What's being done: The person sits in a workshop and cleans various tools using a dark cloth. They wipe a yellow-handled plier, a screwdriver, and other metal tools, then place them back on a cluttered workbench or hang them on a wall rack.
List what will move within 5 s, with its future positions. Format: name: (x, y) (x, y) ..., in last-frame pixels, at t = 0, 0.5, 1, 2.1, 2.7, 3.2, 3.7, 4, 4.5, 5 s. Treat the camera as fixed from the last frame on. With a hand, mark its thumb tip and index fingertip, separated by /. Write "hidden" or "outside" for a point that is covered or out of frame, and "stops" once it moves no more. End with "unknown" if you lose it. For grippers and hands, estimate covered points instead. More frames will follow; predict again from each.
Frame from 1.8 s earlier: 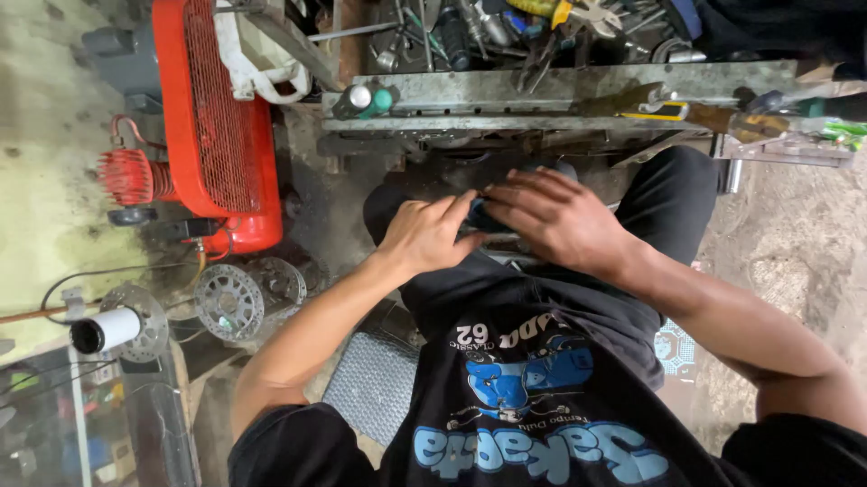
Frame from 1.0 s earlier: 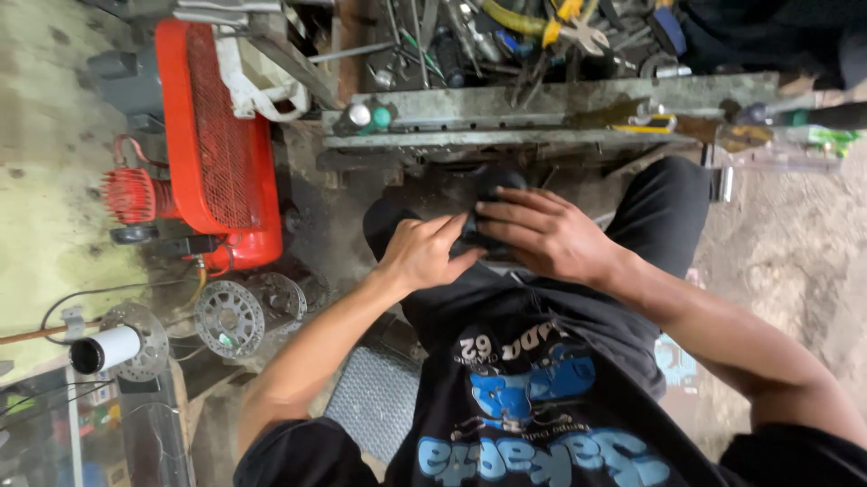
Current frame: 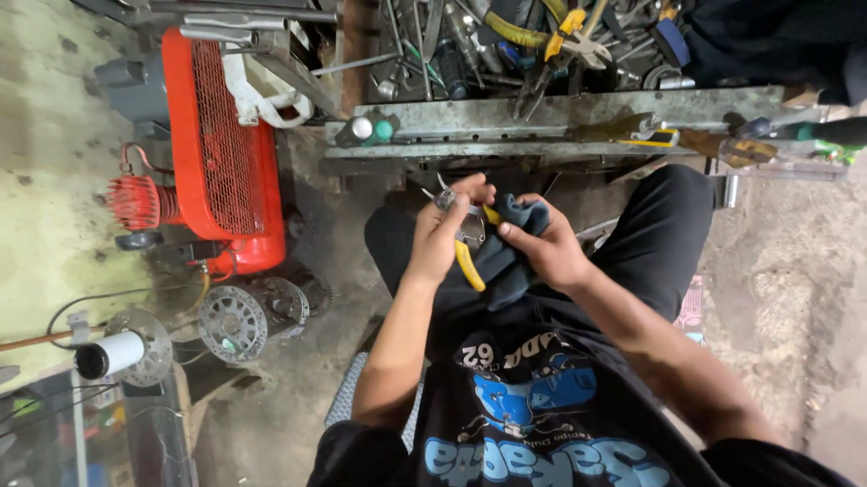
yellow-handled snap-ring pliers: (463, 227) (452, 218) (458, 229) (450, 220) (425, 209) (435, 218) (437, 198) (448, 210) (440, 226) (452, 237)
dark blue-grey wiping cloth: (509, 250) (493, 199) (484, 218) (479, 235) (473, 260) (470, 239) (462, 240) (482, 218) (500, 224) (478, 265)
left hand: (464, 197)/(481, 180) (452, 178)/(465, 188) (455, 181)/(469, 197) (443, 184)/(446, 193) (400, 176)/(413, 181) (421, 191)/(413, 188) (418, 180)/(426, 198) (418, 188)/(431, 188) (407, 196)/(412, 201) (449, 213)/(429, 224)
right hand: (503, 228)/(508, 210) (513, 227)/(489, 191) (503, 237)/(479, 200) (475, 233)/(472, 216) (485, 267)/(472, 242) (515, 266)/(483, 241) (477, 260)/(455, 237) (495, 223)/(485, 199) (507, 195)/(494, 191) (483, 221)/(465, 220)

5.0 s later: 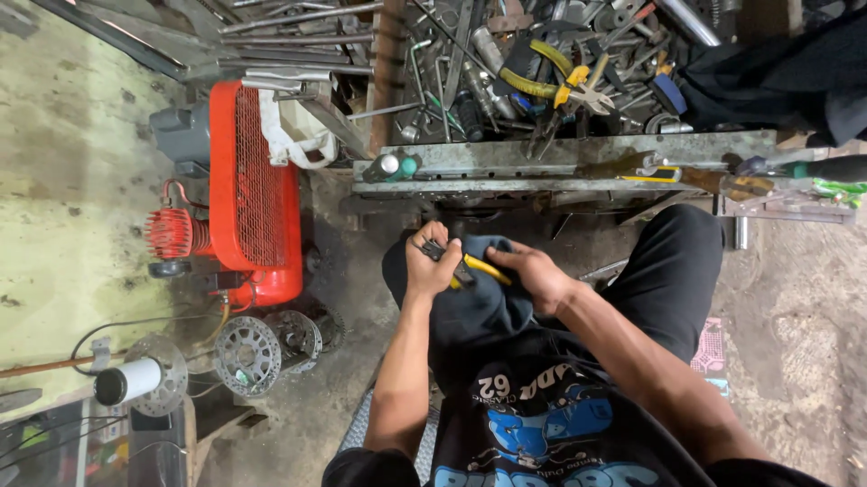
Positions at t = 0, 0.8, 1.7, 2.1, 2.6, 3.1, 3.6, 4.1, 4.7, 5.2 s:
yellow-handled snap-ring pliers: (461, 264) (460, 249) (471, 236) (462, 221) (488, 125) (521, 167) (495, 114) (505, 123) stops
dark blue-grey wiping cloth: (485, 291) (489, 261) (503, 239) (499, 252) (583, 221) (557, 201) (560, 232) (557, 229) (549, 246) (534, 239)
left hand: (457, 241)/(439, 252) (457, 228)/(447, 220) (495, 248)/(476, 225) (448, 226)/(442, 209) (472, 102)/(479, 79) (531, 126)/(540, 118) (518, 67)/(520, 51) (538, 168)/(526, 157) (538, 251)/(534, 241) (519, 253)/(515, 247)
right hand: (490, 248)/(473, 248) (483, 244)/(476, 236) (499, 228)/(495, 215) (519, 225)/(504, 216) (591, 215)/(583, 203) (580, 169)/(570, 152) (563, 211)/(554, 202) (568, 206)/(561, 196) (552, 238)/(556, 221) (560, 236)/(560, 238)

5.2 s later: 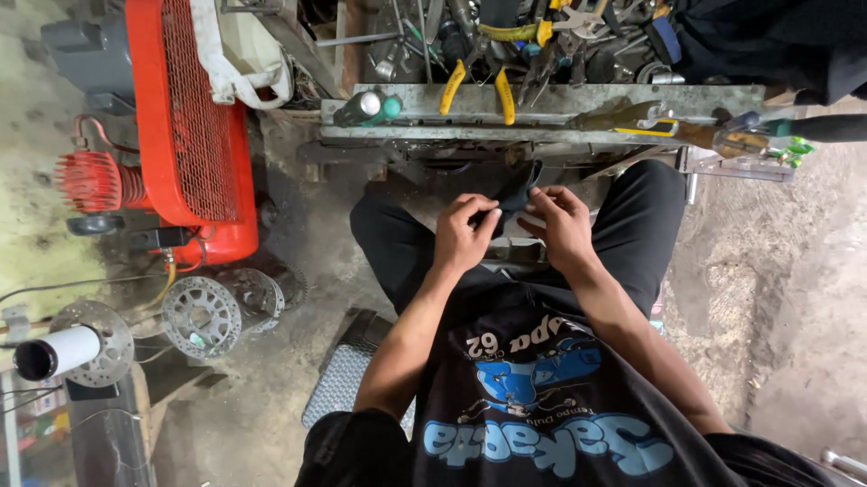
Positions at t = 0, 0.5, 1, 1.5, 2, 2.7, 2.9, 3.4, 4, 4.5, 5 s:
dark blue-grey wiping cloth: (513, 196) (496, 206) (495, 201) (572, 188) (715, 157) (704, 126) stops
left hand: (496, 211)/(492, 205) (488, 205)/(486, 195) (483, 216)/(476, 187) (530, 172)/(539, 158) (738, 80)/(756, 58) (580, 45)/(625, 36) (481, 149)/(536, 132) (479, 192)/(462, 175) (392, 203)/(365, 203) (396, 198)/(368, 201) (407, 202)/(376, 203)
right hand: (536, 193)/(535, 195) (499, 221)/(503, 200) (516, 195)/(519, 182) (622, 174)/(635, 158) (807, 139)/(831, 127) (715, 108)/(734, 74) (521, 248)/(511, 202) (565, 168)/(514, 172) (654, 103)/(646, 70) (572, 77)/(614, 69) (595, 73)/(628, 66)

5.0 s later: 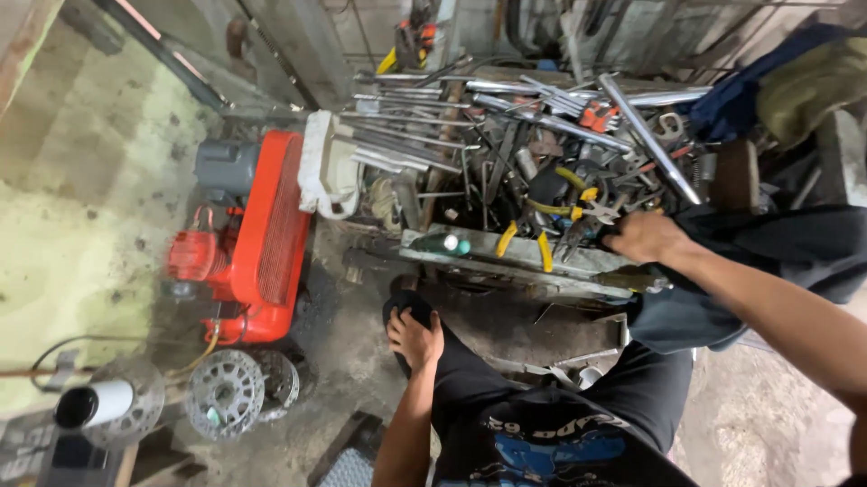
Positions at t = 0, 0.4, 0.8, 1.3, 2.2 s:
red-jawed locking clamp: hidden (660, 198) (689, 130) (618, 82) outside
left hand: (434, 313)/(406, 309) (411, 286)/(392, 294) (370, 217)/(377, 221) (374, 211)/(377, 223) (380, 206)/(388, 220)
right hand: (605, 242)/(629, 242) (676, 203)/(691, 205) (725, 149)/(735, 157) (648, 48)/(658, 63) outside

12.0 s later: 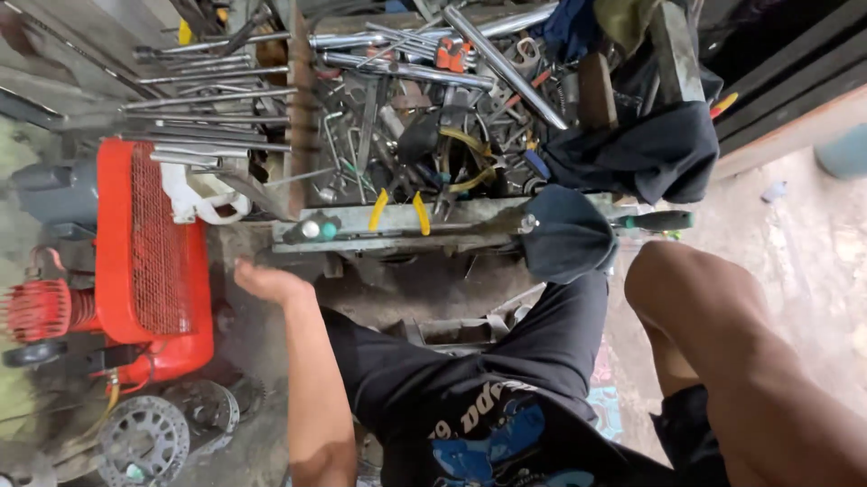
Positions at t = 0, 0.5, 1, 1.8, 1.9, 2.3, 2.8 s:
small metal tool: hidden hidden hidden hidden (509, 161) (461, 76) outside
left hand: (241, 266)/(241, 259) (229, 251)/(238, 241) (233, 238)/(239, 253) (226, 231)/(233, 242) (228, 228)/(243, 239) (225, 226)/(243, 235) (235, 224)/(250, 232)

